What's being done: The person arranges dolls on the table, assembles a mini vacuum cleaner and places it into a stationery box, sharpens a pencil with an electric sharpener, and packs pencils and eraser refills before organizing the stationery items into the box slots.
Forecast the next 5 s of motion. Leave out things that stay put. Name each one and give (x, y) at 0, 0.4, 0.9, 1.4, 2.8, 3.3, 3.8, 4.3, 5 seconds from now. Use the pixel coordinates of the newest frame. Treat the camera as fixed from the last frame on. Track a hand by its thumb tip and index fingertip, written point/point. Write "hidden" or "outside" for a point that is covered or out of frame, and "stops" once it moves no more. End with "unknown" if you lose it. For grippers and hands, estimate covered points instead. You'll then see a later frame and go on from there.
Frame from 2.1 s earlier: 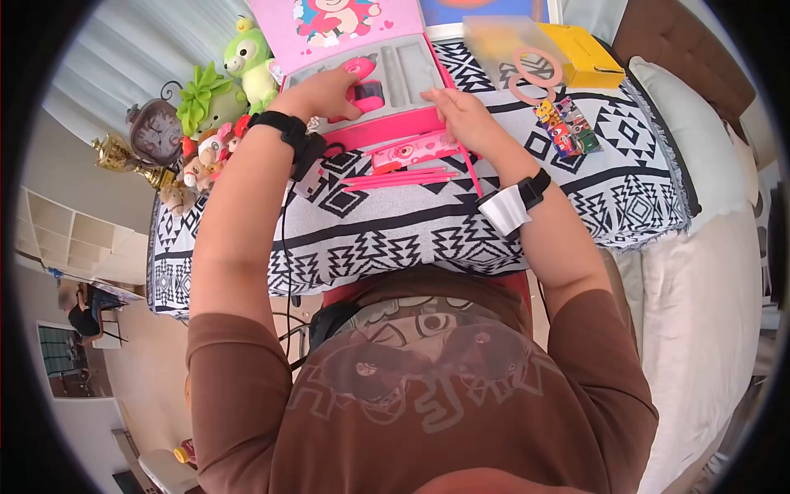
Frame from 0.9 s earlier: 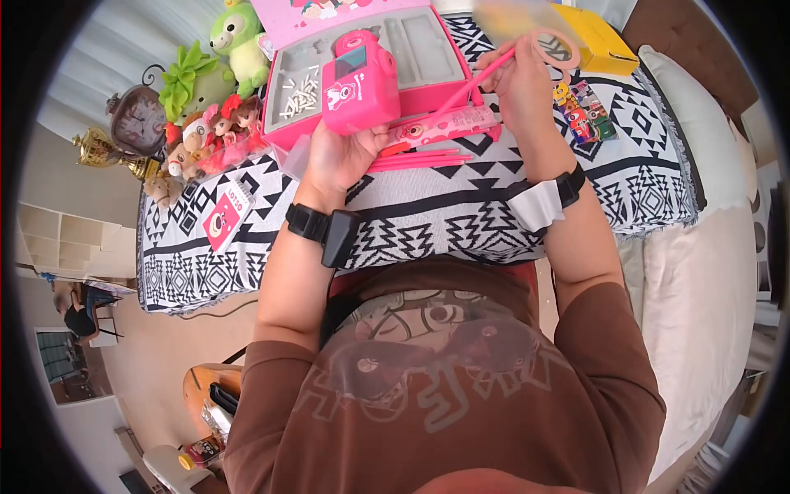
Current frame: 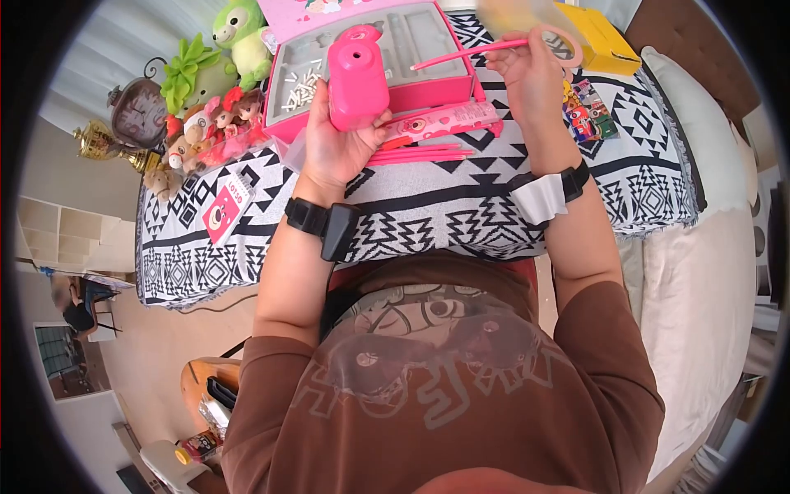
pink electric pencil sharpener: (358, 83) (371, 90) (379, 99) (378, 97) (331, 87) (351, 84) (365, 86) (372, 94) (379, 95)
pink pencil: (470, 52) (465, 44) (464, 50) (459, 52) (470, 122) (454, 0) outside (422, 22) (431, 33)
left hand: (323, 79)/(379, 69) (333, 80)/(386, 72) (333, 81)/(382, 71) (336, 81)/(388, 72) (319, 83)/(359, 72) (317, 80)/(372, 76) (327, 78)/(368, 69) (386, 100)/(348, 73) (399, 110)/(357, 78)
right hand: (537, 31)/(506, 36) (544, 27)/(505, 31) (546, 29)/(506, 33) (539, 27)/(503, 31) (441, 93)/(449, 116) outside outside (431, 6)/(416, 15) (432, 17)/(435, 32)

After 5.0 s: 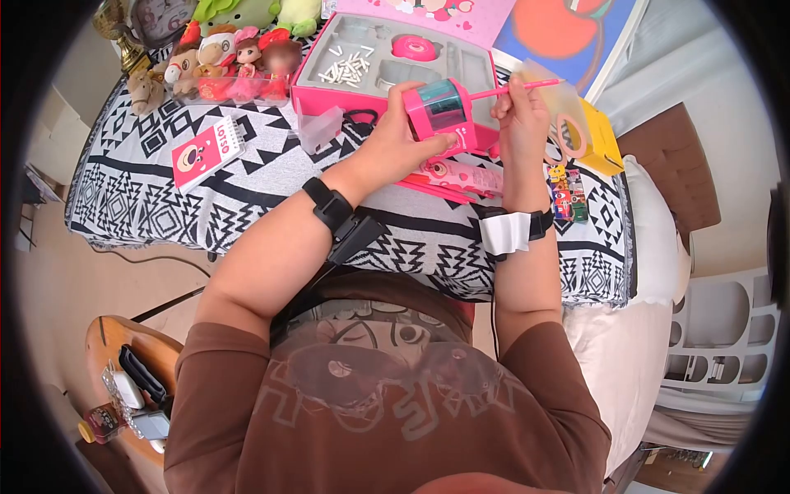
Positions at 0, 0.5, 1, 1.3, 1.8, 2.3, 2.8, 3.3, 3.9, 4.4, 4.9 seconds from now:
right hand: (516, 77)/(509, 90) (521, 80)/(500, 76) (510, 78)/(498, 86) (508, 77)/(503, 103) (512, 83)/(495, 83) (502, 81)/(493, 88) (508, 83)/(494, 84) (497, 82)/(490, 92) (495, 94)/(486, 95) (476, 93)/(475, 100) (486, 85)/(482, 99)

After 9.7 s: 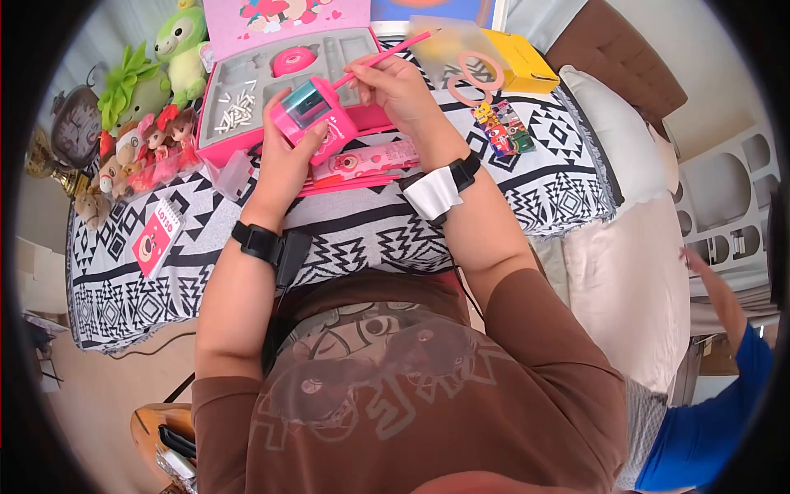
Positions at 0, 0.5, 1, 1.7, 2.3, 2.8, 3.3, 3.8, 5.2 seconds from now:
left hand: (326, 123)/(291, 90) (325, 123)/(290, 90) (324, 124)/(289, 90) (326, 127)/(289, 93) (328, 130)/(292, 93) (330, 132)/(289, 95) (326, 129)/(290, 94) (332, 133)/(289, 95) (311, 124)/(259, 80)

